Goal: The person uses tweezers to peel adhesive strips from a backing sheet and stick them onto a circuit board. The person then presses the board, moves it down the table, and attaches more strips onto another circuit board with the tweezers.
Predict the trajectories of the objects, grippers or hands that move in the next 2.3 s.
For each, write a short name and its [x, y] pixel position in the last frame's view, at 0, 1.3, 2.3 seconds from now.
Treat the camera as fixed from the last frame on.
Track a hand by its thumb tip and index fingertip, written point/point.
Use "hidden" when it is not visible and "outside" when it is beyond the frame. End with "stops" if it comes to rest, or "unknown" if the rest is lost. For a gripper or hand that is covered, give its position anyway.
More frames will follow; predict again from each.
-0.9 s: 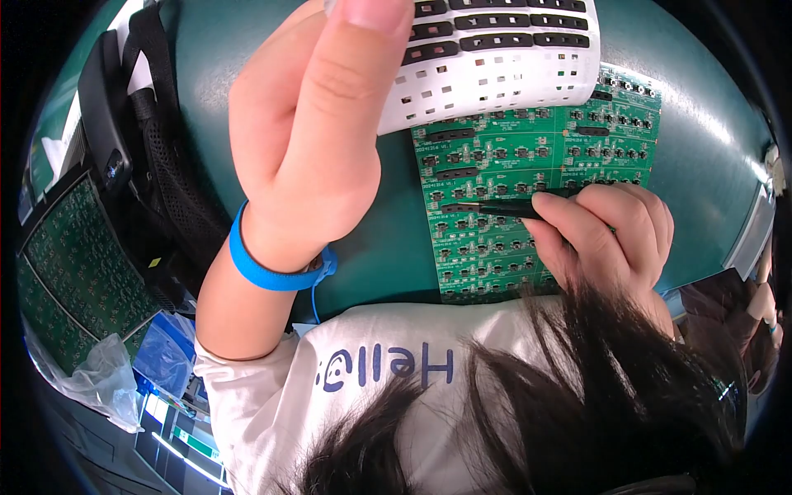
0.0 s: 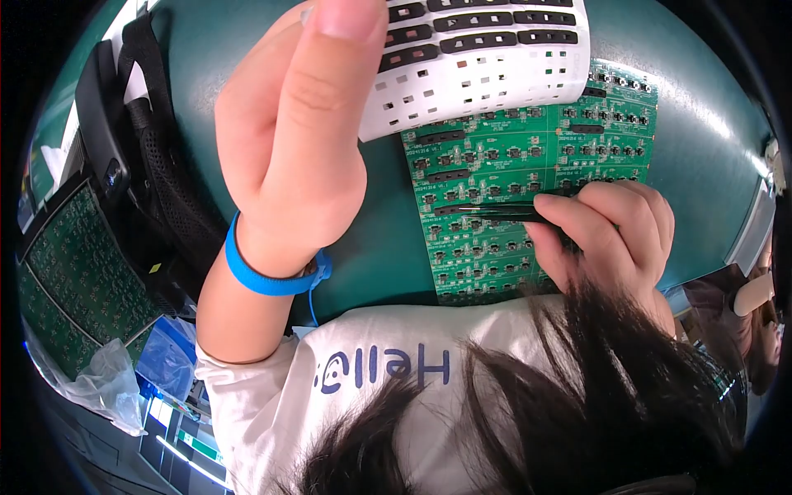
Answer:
white backing sheet with black strips: [476, 49] [474, 50] [523, 36]
black tweezers: [520, 213] [521, 212] [638, 115]
left hand: [235, 59]/[307, 39] [234, 44]/[321, 32] [422, 74]/[459, 43]
right hand: [542, 226]/[552, 202] [542, 222]/[547, 196] [640, 126]/[671, 101]

